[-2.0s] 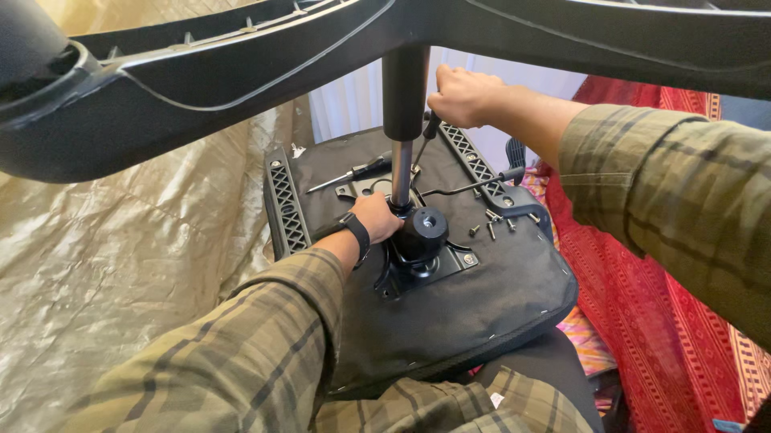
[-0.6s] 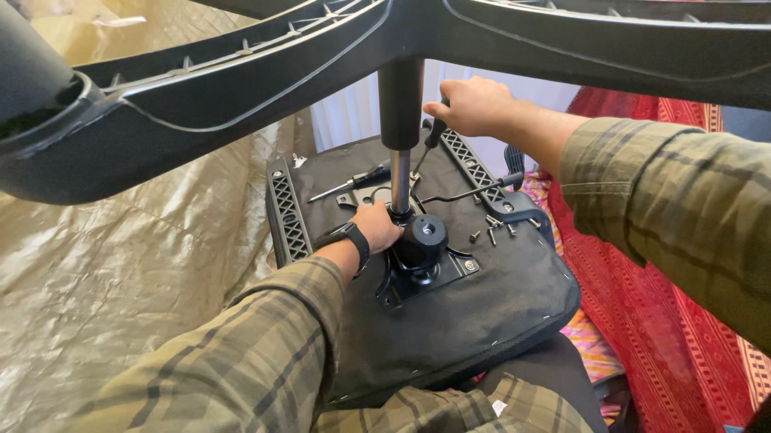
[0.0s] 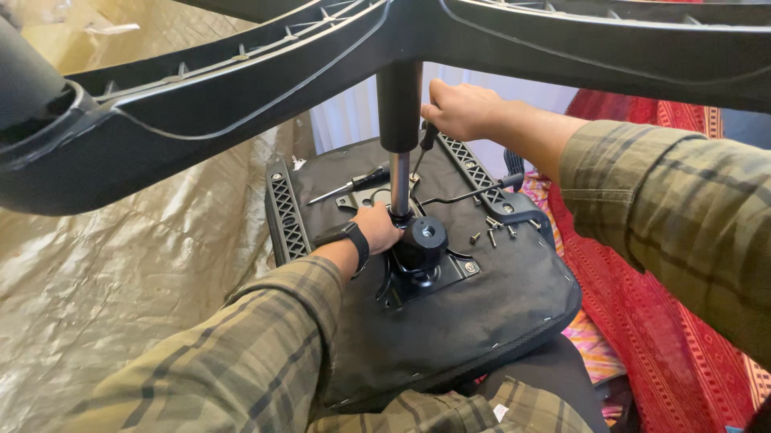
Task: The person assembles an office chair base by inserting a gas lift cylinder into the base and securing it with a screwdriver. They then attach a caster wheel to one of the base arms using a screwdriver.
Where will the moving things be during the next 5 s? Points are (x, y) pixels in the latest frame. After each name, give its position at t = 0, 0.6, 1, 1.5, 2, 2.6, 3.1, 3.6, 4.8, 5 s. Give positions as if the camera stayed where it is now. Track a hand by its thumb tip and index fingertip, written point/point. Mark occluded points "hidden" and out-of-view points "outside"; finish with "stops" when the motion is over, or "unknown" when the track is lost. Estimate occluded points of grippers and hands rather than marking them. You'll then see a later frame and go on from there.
right hand: (426, 112)/(441, 108) (410, 130)/(403, 114) (424, 134)/(414, 104) (431, 138)/(413, 112) (406, 129)/(411, 106) (410, 128)/(410, 114) (414, 119)/(400, 104) (404, 112)/(402, 105) (408, 116)/(416, 107) (403, 128)/(401, 116)

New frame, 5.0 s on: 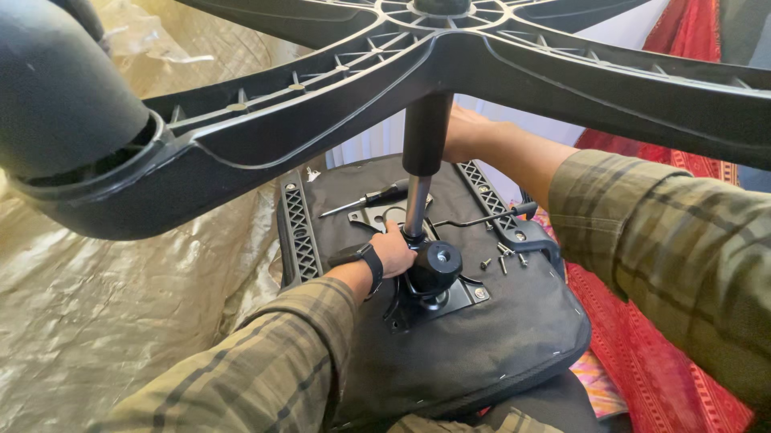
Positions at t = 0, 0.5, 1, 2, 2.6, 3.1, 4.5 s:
right hand: (422, 151)/(421, 139) (425, 137)/(425, 129) (426, 143)/(427, 143) (425, 140)/(427, 144) (440, 130)/(447, 122) (450, 144)/(441, 121) (435, 129)/(453, 107)

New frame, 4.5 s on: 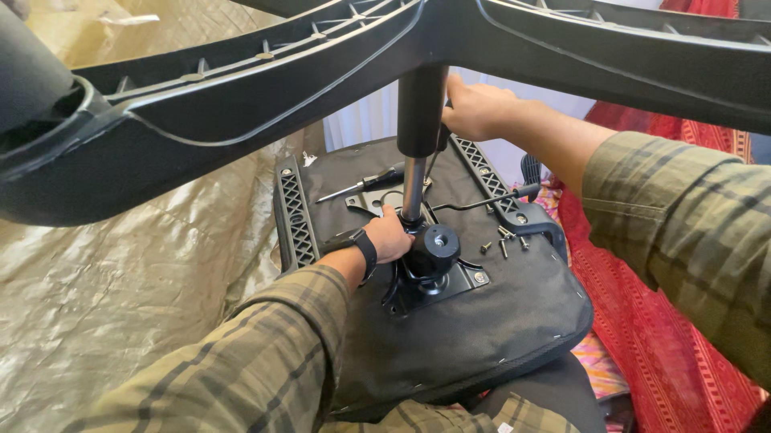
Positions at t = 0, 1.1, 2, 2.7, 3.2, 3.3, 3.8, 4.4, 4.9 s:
right hand: (433, 109)/(452, 87) (423, 116)/(442, 106) (455, 108)/(462, 101) (444, 121)/(431, 91) (440, 125)/(439, 121) (442, 123)/(443, 119) (429, 111)/(433, 96) (429, 112)/(442, 101) (438, 123)/(423, 118)

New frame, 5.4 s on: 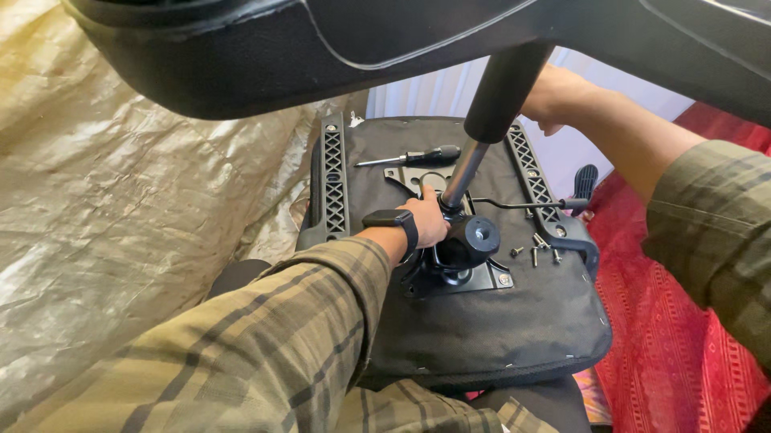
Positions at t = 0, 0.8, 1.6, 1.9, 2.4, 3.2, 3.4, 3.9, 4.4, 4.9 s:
black-handled screwdriver: hidden hidden hidden hidden hidden hidden (519, 121) (511, 133) (509, 129) (513, 136)
right hand: (503, 101)/(509, 109) (492, 107)/(494, 96) (522, 103)/(523, 105) (519, 103)/(520, 107) (513, 118)/(504, 117) (531, 125)/(513, 118) (508, 111)/(515, 95) (516, 126)/(539, 104) (512, 117)/(506, 113) (511, 128)/(523, 113)

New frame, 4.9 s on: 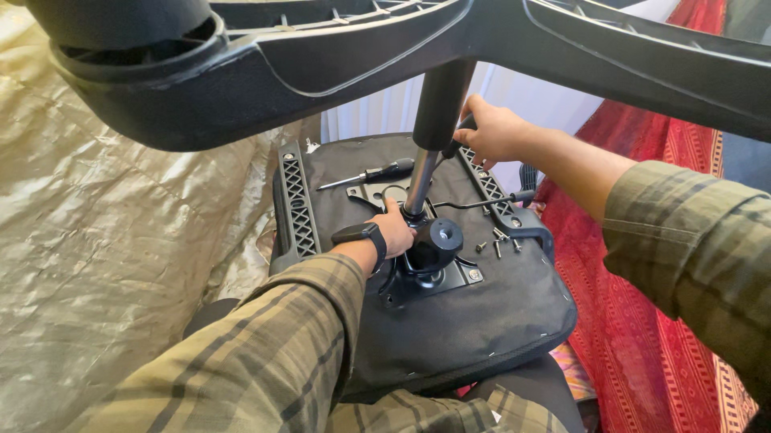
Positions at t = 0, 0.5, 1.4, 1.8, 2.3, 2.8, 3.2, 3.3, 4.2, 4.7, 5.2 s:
right hand: (454, 134)/(463, 119) (463, 137)/(444, 131) (444, 124)/(446, 124) (456, 116)/(473, 117) (456, 116)/(454, 112) (451, 118)/(450, 120) (440, 114)/(443, 118) (441, 118)/(448, 123) (443, 109)/(446, 112) (440, 103)/(439, 92) (437, 111)/(440, 115)

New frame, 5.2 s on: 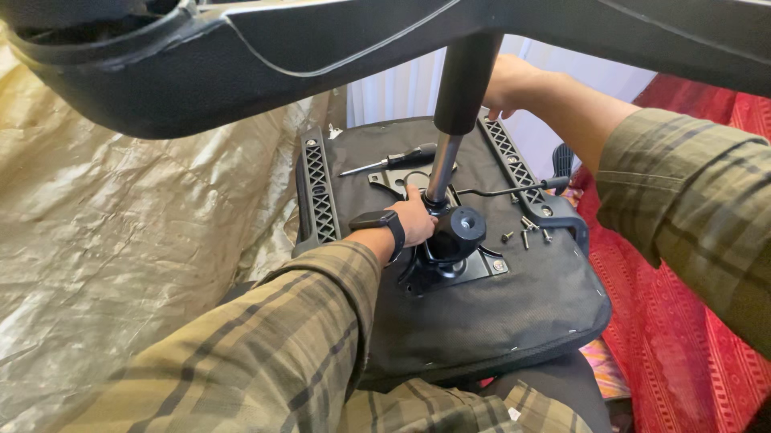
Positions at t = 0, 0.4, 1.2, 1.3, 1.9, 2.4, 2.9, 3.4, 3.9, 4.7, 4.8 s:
black-handled screwdriver: hidden hidden (481, 110) (482, 110) hidden hidden hidden (587, 159) (563, 236) (537, 230) (539, 229)
right hand: (462, 93)/(465, 98) (469, 94)/(475, 81) (480, 117)/(474, 99) (474, 116)/(469, 104) (472, 100)/(479, 98) (471, 103)/(477, 108) (494, 118)/(481, 115) (599, 164)/(605, 142) (565, 241)/(573, 217) (530, 223)/(547, 206) (531, 217)/(560, 212)

